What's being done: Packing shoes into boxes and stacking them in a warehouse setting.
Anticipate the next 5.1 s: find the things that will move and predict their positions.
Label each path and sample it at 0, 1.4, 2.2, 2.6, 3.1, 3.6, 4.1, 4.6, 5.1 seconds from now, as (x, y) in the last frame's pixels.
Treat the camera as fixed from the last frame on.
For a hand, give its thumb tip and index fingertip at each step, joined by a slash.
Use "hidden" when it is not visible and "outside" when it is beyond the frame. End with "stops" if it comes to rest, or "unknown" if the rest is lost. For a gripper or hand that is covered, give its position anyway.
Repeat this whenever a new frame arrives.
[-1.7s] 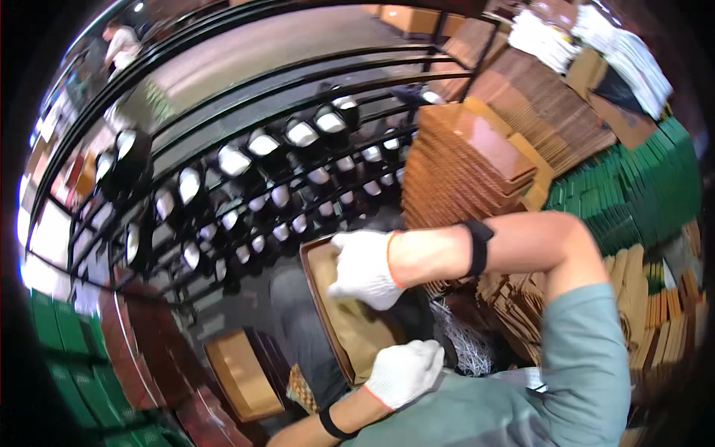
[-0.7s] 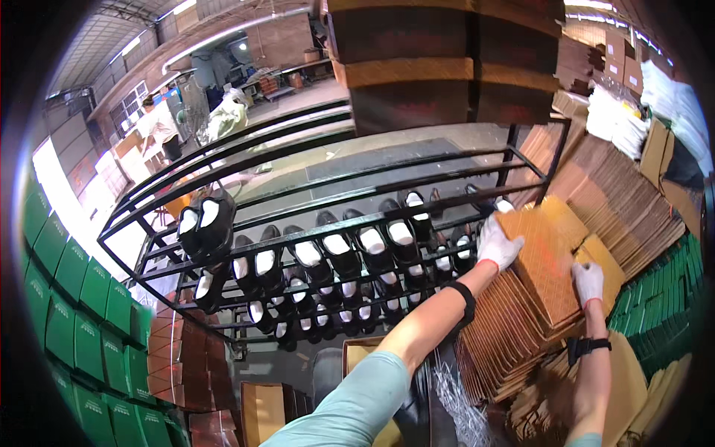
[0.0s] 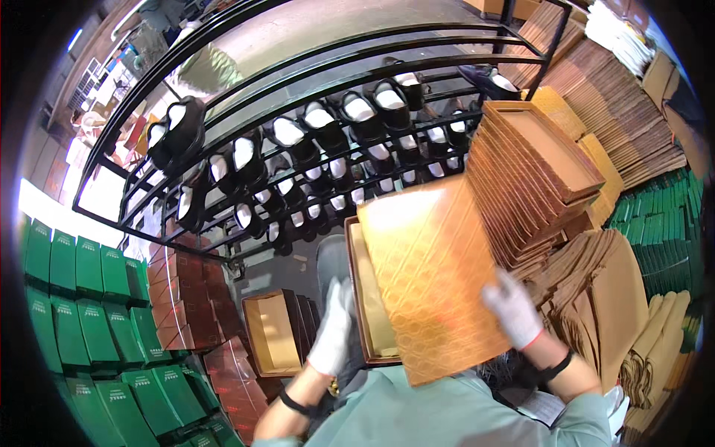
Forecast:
orange patterned box lid: (436, 279) outside hidden hidden hidden hidden hidden hidden hidden
brown shoebox base: (274, 333) (274, 333) (274, 333) (267, 329) (380, 289) (316, 284) stops
tan wrapping sheet: (612, 296) (612, 296) (612, 296) (618, 279) (626, 286) (468, 265) (365, 277) (355, 275) (370, 282)
pair of black shoes: (399, 97) (399, 97) (399, 97) (399, 97) (399, 97) (399, 97) (399, 98) (423, 120) (416, 210)
left hand: (366, 297)/(358, 271) (322, 188)/(255, 62) (219, 152)/(206, 122) (296, 330)/(289, 329) (328, 312)/(337, 311) (438, 283)/(435, 276) (325, 310)/(328, 317) (316, 303)/(321, 302) (394, 305)/(386, 286)
right hand: (489, 301)/(494, 272) (582, 105)/(522, 66) (630, 281)/(636, 271) (605, 299)/(610, 299) (612, 293)/(612, 300) (418, 174)/(424, 175) (387, 88)/(400, 77) (434, 117)/(442, 113) (457, 258)/(454, 231)

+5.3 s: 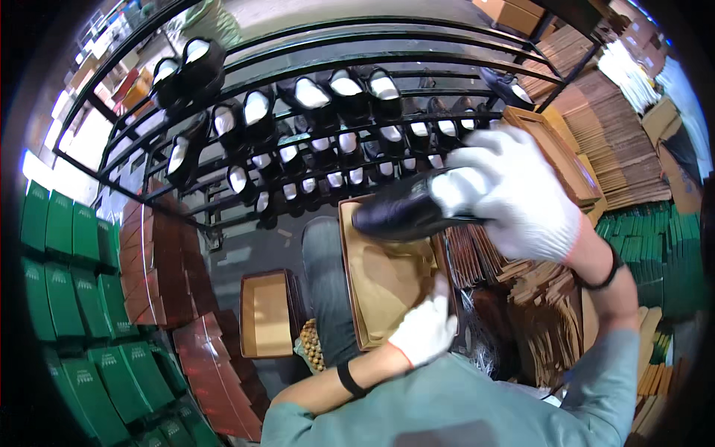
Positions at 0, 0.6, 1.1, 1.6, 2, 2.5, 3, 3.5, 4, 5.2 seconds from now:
brown shoebox base: (393, 274) (418, 261) (401, 197) (407, 218) outside stops
tan wrapping sheet: (389, 279) (407, 305) hidden hidden hidden hidden hidden hidden hidden hidden
pair of black shoes: (419, 207) (442, 244) hidden hidden hidden hidden hidden hidden hidden hidden
orange patterned box lid: (555, 151) (559, 156) (412, 279) (415, 293) (398, 267) (398, 267) (394, 253) outside hidden hidden
brown shoebox base: (267, 314) (267, 314) (267, 314) (267, 314) (267, 314) (261, 304) (259, 303) (256, 303) (249, 301) (419, 260)
tan wrapping sheet: (604, 303) (604, 303) (604, 303) (604, 303) (604, 303) (604, 303) (604, 303) (604, 303) hidden (591, 291)
left hand: (458, 317)/(437, 278) (423, 235)/(415, 192) (390, 338)/(353, 291) (367, 256)/(363, 220) (289, 255)/(268, 240) (285, 314)/(283, 311) (344, 293)/(321, 270) (292, 106)/(218, 19) (214, 59)/(209, 40) (440, 315)/(459, 275)
right hand: (484, 226)/(467, 211) (569, 194)/(571, 170) (476, 309)/(485, 278) (452, 254)/(454, 206) (485, 256)/(490, 233) (589, 302)/(592, 308) (446, 302)/(455, 258) (475, 17)/outside (613, 221)/(614, 207) (594, 280)/(587, 289)

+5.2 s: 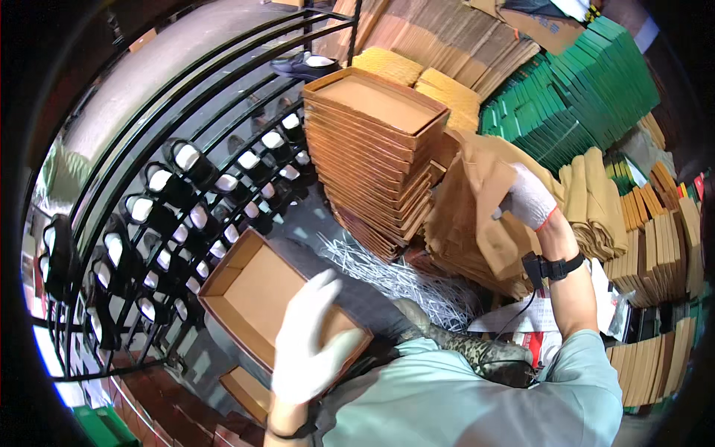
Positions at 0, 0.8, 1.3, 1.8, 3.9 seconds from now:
brown shoebox base: (279, 307) (315, 346) (315, 346) (315, 346) (242, 236)
tan wrapping sheet: (497, 190) (291, 282) (260, 321) (239, 336) hidden
pair of black shoes: (56, 257) (56, 257) (58, 269) (197, 239) hidden
orange patterned box lid: (375, 103) (375, 103) (375, 103) (375, 103) (314, 296)
left hand: (342, 335)/(330, 290) (272, 316)/(272, 309) (257, 338)/(258, 336) (211, 356)/(218, 346) (350, 369)/(275, 349)
right hand: (491, 179)/(490, 191) (138, 231)/(130, 186) (53, 292)/(59, 273) (230, 278)/(224, 231) (356, 312)/(351, 251)

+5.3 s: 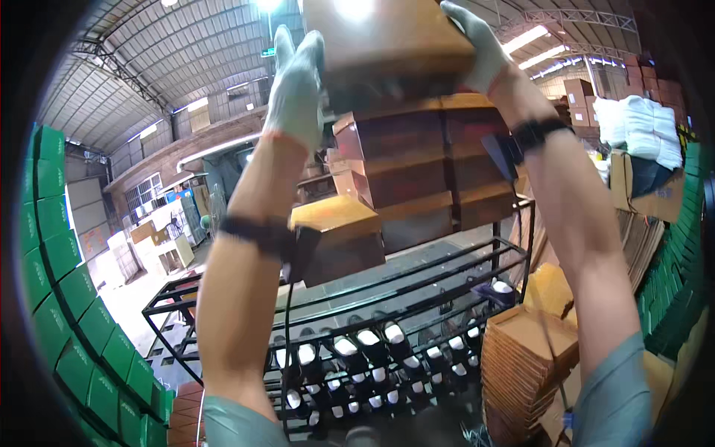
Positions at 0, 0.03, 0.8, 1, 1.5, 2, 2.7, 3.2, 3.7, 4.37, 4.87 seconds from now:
brown shoebox base: (397, 84) (397, 61) hidden hidden hidden hidden hidden hidden hidden hidden hidden
orange patterned box lid: (385, 28) (386, 10) hidden hidden hidden hidden hidden hidden hidden hidden hidden
brown shoebox base: outside outside outside outside outside (409, 435) (373, 426) (373, 426) (373, 426) outside (411, 436)
tan wrapping sheet: (607, 406) (607, 406) (607, 406) (607, 406) (601, 399) (535, 405) (415, 438) outside outside outside outside
pair of black shoes: (383, 341) (383, 341) (383, 341) (383, 341) (383, 341) (383, 341) (380, 330) (388, 331) (438, 356) (411, 422) (441, 442)
left hand: (360, 73)/(330, 47) (356, 38)/(324, 25) outside/(293, 439) outside outside outside/(393, 438) outside outside outside outside (429, 431)/(425, 407)
right hand: (474, 49)/(454, 33) (463, 21)/(443, 18) (625, 360)/(627, 352) (627, 400)/(631, 399) (555, 430)/(562, 408) (491, 395)/(488, 396) (367, 335)/(386, 321) (378, 341)/(397, 320) (464, 369)/(470, 369) (450, 399)/(425, 399) (538, 361)/(534, 340)

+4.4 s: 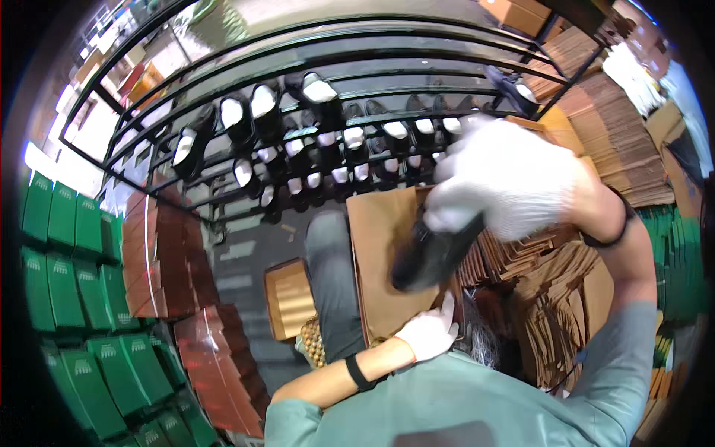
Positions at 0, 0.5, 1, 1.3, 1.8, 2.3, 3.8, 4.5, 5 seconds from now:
brown shoebox base: (404, 274) (422, 263) (381, 255) hidden hidden hidden (443, 367) stops
tan wrapping sheet: (385, 263) (389, 300) hidden hidden hidden hidden hidden hidden hidden
pair of black shoes: (436, 246) (439, 266) hidden hidden hidden hidden hidden hidden hidden
orange patterned box lid: (558, 165) (559, 168) (421, 274) (418, 269) (426, 283) (369, 274) stops
brown shoebox base: (290, 298) (290, 298) (290, 298) (290, 298) (290, 298) (271, 277) (372, 342) stops
tan wrapping sheet: (601, 291) (601, 291) (601, 291) (601, 291) (600, 292) (599, 294) (518, 244) (320, 254) (324, 263)
pair of black shoes: (293, 101) (293, 101) (293, 101) (293, 101) (293, 101) (293, 101) (293, 101) (282, 88) (411, 120)
left hand: (455, 325)/(445, 294) (421, 243)/(422, 206) (408, 343)/(363, 288) (366, 225)/(371, 208) (312, 224)/(297, 209) (282, 292)/(282, 292) (532, 257)/(521, 252) (310, 315)/(285, 298) (259, 294)/(272, 285)
right hand: (491, 217)/(449, 204) (553, 205)/(555, 177) (459, 322)/(477, 277) (449, 226)/(451, 180) (437, 216)/(441, 192) (586, 310)/(589, 314) (529, 154)/(516, 157) (249, 103)/(276, 74) (437, 138)/(428, 137)

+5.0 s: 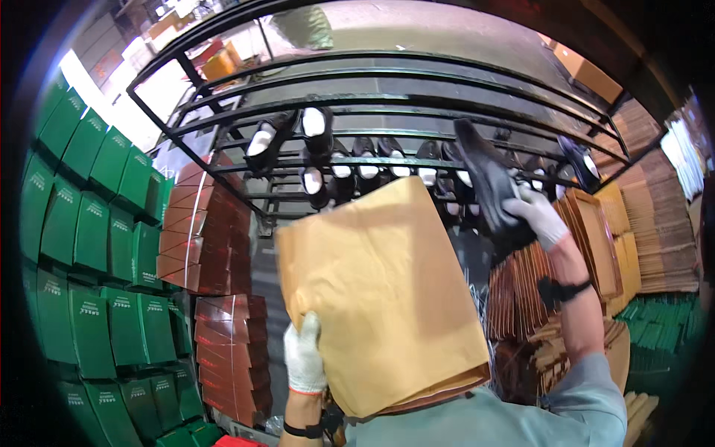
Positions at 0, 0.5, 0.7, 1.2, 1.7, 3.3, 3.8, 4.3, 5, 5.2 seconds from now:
brown shoebox base: (447, 391) (447, 391) (441, 363) (506, 331) (448, 360) hidden hidden hidden hidden hidden
tan wrapping sheet: (380, 296) (432, 316) (426, 307) (445, 368) hidden hidden hidden hidden hidden hidden
pair of black shoes: (492, 184) (538, 266) (501, 344) (481, 315) hidden hidden hidden hidden hidden hidden
orange patterned box lid: (592, 240) (592, 240) (592, 240) (600, 248) (478, 334) hidden hidden hidden hidden hidden
brown shoebox base: (329, 308) (329, 308) (329, 308) (329, 308) (329, 308) hidden (306, 313) (316, 281) (423, 285) (423, 285)
tan wrapping sheet: hidden hidden hidden (614, 376) (614, 376) hidden hidden (624, 373) (558, 319) (474, 309)
left hand: (312, 311)/(325, 304) (477, 331)/(466, 306) (481, 395)/(495, 370) (438, 285)/(441, 251) (435, 386)/(387, 320) unknown
right hand: (508, 204)/(498, 199) (569, 315)/(579, 257) (503, 291)/(488, 283) (586, 256)/(591, 261) (531, 362)/(548, 326) unknown

